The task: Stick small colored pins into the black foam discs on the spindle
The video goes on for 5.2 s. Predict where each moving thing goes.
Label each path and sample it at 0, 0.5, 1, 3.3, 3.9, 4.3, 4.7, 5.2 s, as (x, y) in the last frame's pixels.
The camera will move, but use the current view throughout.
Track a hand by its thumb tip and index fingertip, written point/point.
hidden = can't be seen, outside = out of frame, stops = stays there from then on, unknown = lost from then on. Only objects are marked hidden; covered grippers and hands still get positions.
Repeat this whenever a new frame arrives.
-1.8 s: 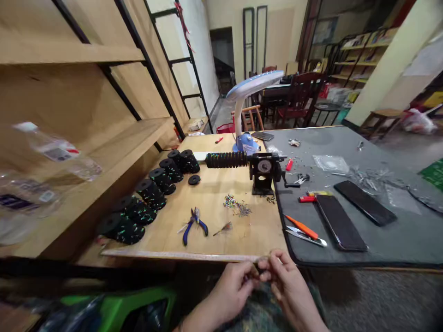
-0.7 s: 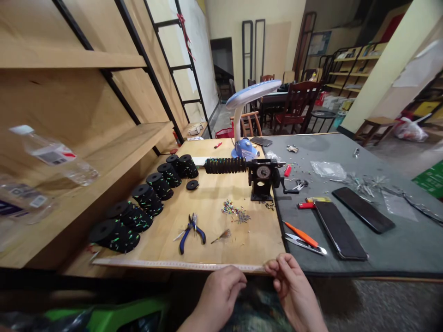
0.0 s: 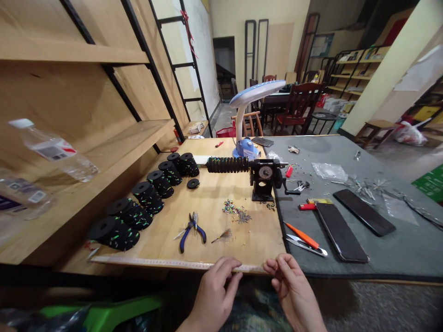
left hand: (238, 274)/(244, 268) (222, 262)/(228, 270) (216, 254)/(219, 256) (196, 247)/(196, 250) (246, 287)/(239, 293) (251, 291)/(241, 298) stops
right hand: (276, 255)/(280, 260) (276, 255)/(279, 259) (276, 252)/(279, 257) (258, 266)/(258, 277) (247, 278)/(249, 290) stops

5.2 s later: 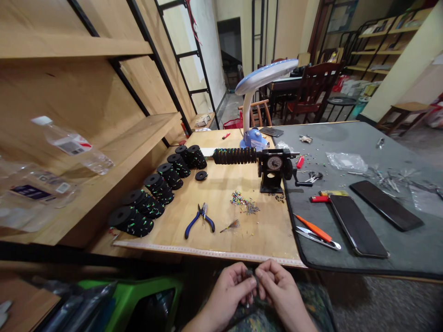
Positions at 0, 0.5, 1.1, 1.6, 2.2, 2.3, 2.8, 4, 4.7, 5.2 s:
small gray-tipped pin bundle with silver stem: (249, 277) (250, 277) (246, 273) (248, 272) (251, 278) (252, 278) (250, 274) (245, 272) (243, 264) (234, 257)
left hand: (259, 278)/(253, 284) (260, 278)/(254, 285) (254, 271)/(250, 278) (254, 273)/(251, 280) (256, 279)/(251, 290) (256, 281)/(252, 291) (258, 278)/(253, 282) (257, 275)/(256, 280) (253, 262)/(250, 272) (242, 255)/(242, 263)
right hand: (257, 267)/(259, 278) (256, 268)/(258, 279) (253, 273)/(258, 287) (252, 272)/(257, 287) (257, 269)/(259, 279) (260, 267)/(262, 278) (262, 265)/(264, 278) (258, 268)/(258, 276) (263, 287)/(267, 292) (265, 284)/(268, 289)

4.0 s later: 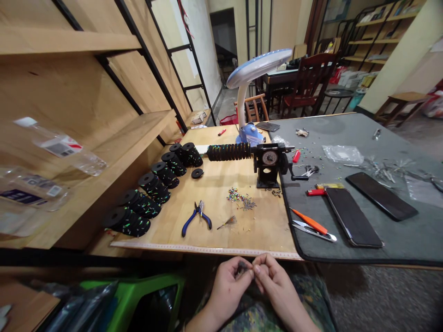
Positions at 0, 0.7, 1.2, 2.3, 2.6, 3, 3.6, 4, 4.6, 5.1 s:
small gray-tipped pin bundle with silver stem: (242, 267) (240, 259) (230, 253) (243, 266) (243, 267) (245, 267) (247, 269) stops
left hand: (254, 269)/(253, 275) (249, 257)/(247, 267) (239, 250)/(239, 258) (253, 264)/(246, 272) (252, 264)/(246, 273) (254, 267)/(248, 275) (254, 269)/(252, 278) (257, 267)/(253, 273) stops
right hand: (254, 263)/(254, 271) (260, 281)/(263, 285) (261, 278)/(265, 283) (260, 271)/(260, 279) (258, 276)/(258, 284) (256, 273)/(256, 281) (255, 268)/(256, 274) (258, 264)/(260, 272) (258, 268)/(257, 275) (255, 269)/(256, 277)

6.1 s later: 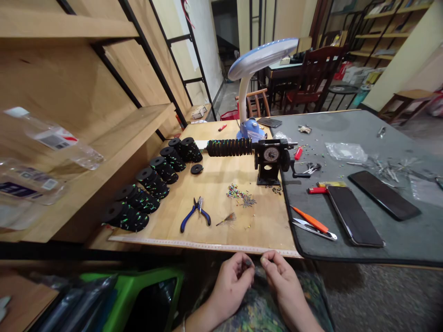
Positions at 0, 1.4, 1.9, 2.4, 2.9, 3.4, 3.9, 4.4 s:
small gray-tipped pin bundle with silver stem: (247, 265) (235, 257) (232, 256) (238, 263) (243, 261) (206, 233) (180, 213) (180, 213)
left hand: (255, 267)/(254, 272) (243, 254)/(245, 257) (243, 255)/(245, 258) (256, 263)/(254, 274) (248, 263)/(252, 271) (166, 208)/(169, 203) (225, 203)/(226, 200) (289, 191)/(285, 184)
right hand: (264, 256)/(264, 264) (252, 279)/(260, 287) (263, 265)/(263, 276) (260, 264)/(255, 268) (254, 265)/(256, 274) (279, 239)/(276, 246) (283, 242)/(279, 247) (287, 248)/(280, 252)

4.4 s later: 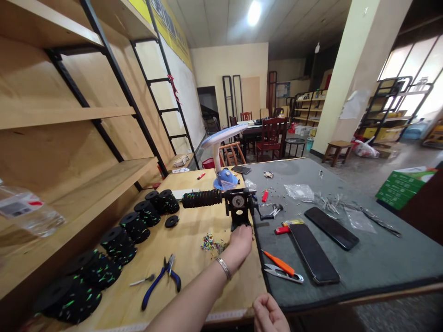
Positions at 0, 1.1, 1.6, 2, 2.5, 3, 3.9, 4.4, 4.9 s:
left hand: (258, 233)/(255, 227) (219, 299)/(219, 300) (215, 300)/(217, 299) (217, 299)/(218, 299) (218, 299)/(217, 301) (213, 304)/(215, 305) (193, 286)/(190, 301) (104, 293)/(114, 308) (122, 296)/(128, 308)
right hand: (256, 299)/(254, 309) (217, 319)/outside (213, 318)/outside (213, 320)/outside (215, 310)/(215, 324) (215, 299)/(218, 317) (204, 307)/(204, 319) (207, 259)/(203, 267) (213, 246)/(207, 249)

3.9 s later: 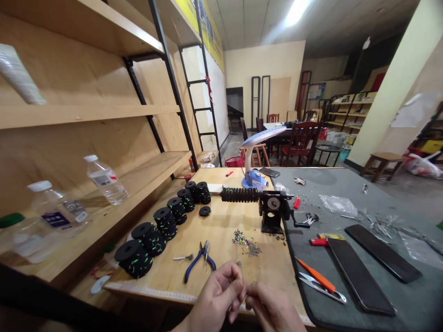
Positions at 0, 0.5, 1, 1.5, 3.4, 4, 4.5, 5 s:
small gray-tipped pin bundle with silver stem: (185, 258) (185, 258) (185, 258) (185, 258) (188, 255) (197, 279) outside outside
left hand: (246, 274)/(239, 287) (208, 259)/(209, 273) (224, 265)/(221, 277) (265, 246)/(255, 256) (179, 262)/(191, 250) (201, 277)/(202, 279) (251, 326)/outside (258, 328)/outside
right hand: (249, 297)/(248, 308) (249, 253)/(243, 260) (252, 243)/(245, 244) (262, 256)/(252, 245) unknown

